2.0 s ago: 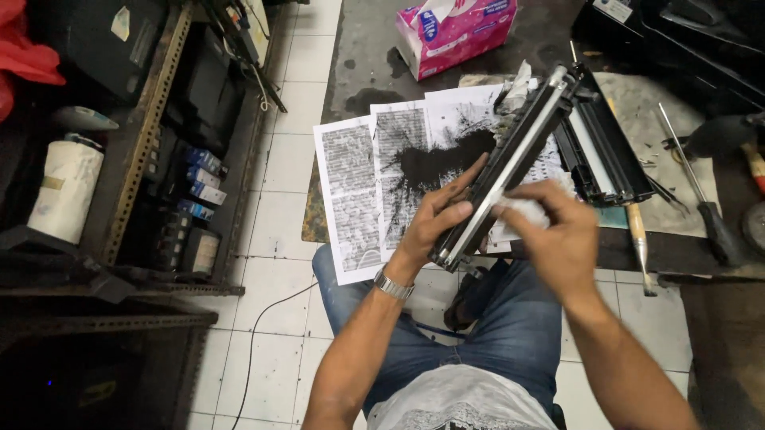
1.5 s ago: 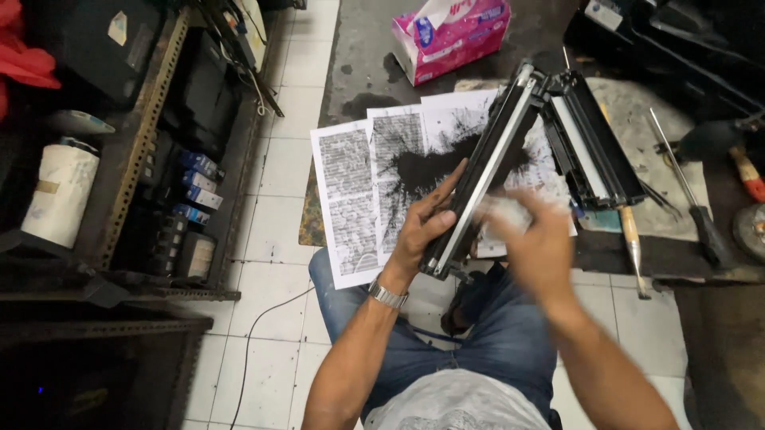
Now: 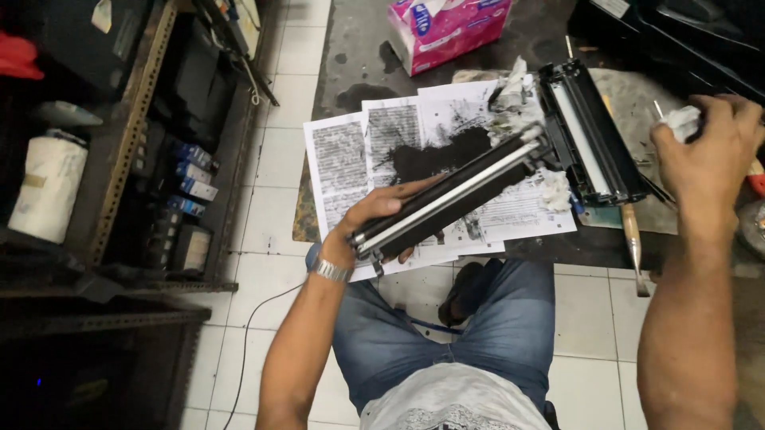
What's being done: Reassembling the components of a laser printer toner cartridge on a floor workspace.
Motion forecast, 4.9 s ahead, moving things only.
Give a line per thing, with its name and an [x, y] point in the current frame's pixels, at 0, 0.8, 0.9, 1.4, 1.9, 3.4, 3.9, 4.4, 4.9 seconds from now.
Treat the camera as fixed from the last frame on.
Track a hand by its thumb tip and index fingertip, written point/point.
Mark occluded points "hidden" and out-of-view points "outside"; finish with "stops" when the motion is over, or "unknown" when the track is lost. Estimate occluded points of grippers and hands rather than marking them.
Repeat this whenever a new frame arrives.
black toner hopper half with developer roller: [452, 198] [465, 192] [468, 189] [455, 185] [433, 189] [430, 116] stops
crumpled white wiping tissue: [681, 123] [642, 124] [637, 125] [607, 126] stops
left hand: [394, 208]/[441, 182] [386, 151]/[436, 172] [362, 139]/[417, 157] [341, 162]/[385, 176] [325, 166]/[359, 179] [318, 99]/[352, 108] [321, 103]/[355, 110] stops
right hand: [664, 128]/[699, 102] [570, 142]/[536, 148] [574, 143]/[542, 147] [553, 167]/[525, 137] [538, 164]/[517, 147] [527, 80]/[501, 76] [517, 81]/[506, 79] [517, 87]/[505, 71] [520, 82]/[501, 75]

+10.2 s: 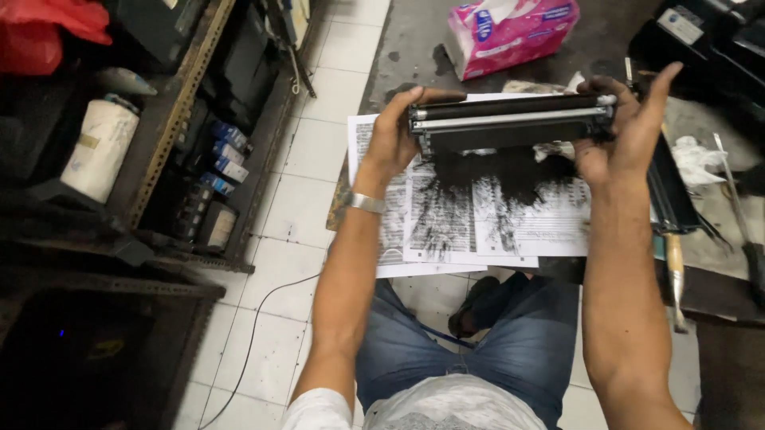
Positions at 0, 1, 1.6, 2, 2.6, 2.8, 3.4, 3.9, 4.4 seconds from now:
black toner hopper half with developer roller: [512, 123] [468, 168] [470, 173] [484, 174] [489, 167] [486, 176] [470, 192] [471, 192] [468, 187]
black cartridge half with grey wiper blade: [669, 173] [645, 160] [657, 147] [659, 138] [566, 169] [556, 180] [524, 189] [517, 190] [510, 186]
left hand: [415, 90]/[455, 94] [452, 166]/[477, 150] [458, 175]/[482, 157] [470, 175]/[490, 151] [499, 181]/[485, 144] [499, 191]/[476, 149] [490, 209]/[456, 166] [497, 209]/[455, 165] [495, 201]/[450, 158]
right hand: [681, 79]/[598, 82] [677, 156]/[691, 161] [694, 146]/[689, 148] [700, 142]/[694, 138] [602, 181]/[576, 172] [585, 186]/[551, 177] [559, 203]/[536, 189] [538, 198]/[524, 191] [526, 196]/[523, 188]

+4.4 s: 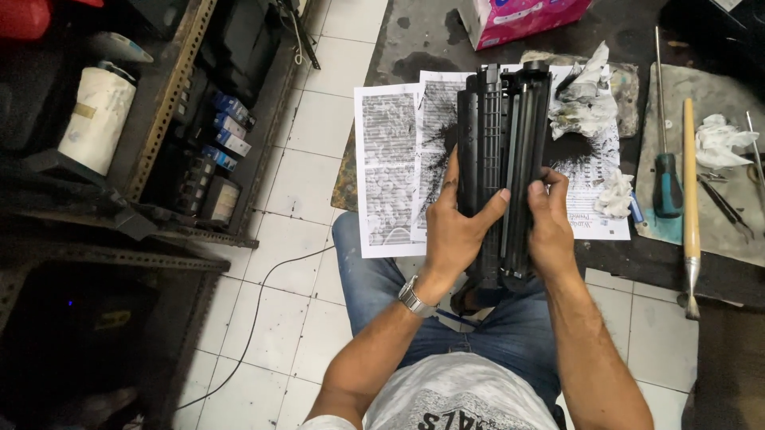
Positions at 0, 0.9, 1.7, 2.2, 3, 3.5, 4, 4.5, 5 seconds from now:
black toner hopper half with developer roller: [482, 174] [480, 171] [460, 143] [437, 134] [430, 122] [431, 130] [434, 126] [427, 129] [430, 135]
black cartridge half with grey wiper blade: [525, 173] [516, 167] [496, 138] [469, 117] [435, 100] [432, 103] [434, 102] [425, 107] [431, 115]
left hand: [513, 192]/[463, 142] [507, 194]/[461, 142] [462, 123]/[469, 111] [410, 102]/[440, 105] [400, 98]/[423, 95] [439, 106]/[372, 110] [443, 112]/[385, 116] [442, 118]/[401, 129] [432, 127]/[380, 126]
right hand: [542, 185]/[537, 175] [528, 184]/[530, 169] [504, 142]/[513, 127] [509, 130]/[484, 114] [506, 171]/[521, 134] [510, 170]/[512, 142] [519, 159]/[517, 140] [521, 159]/[509, 149] [518, 160]/[523, 144]

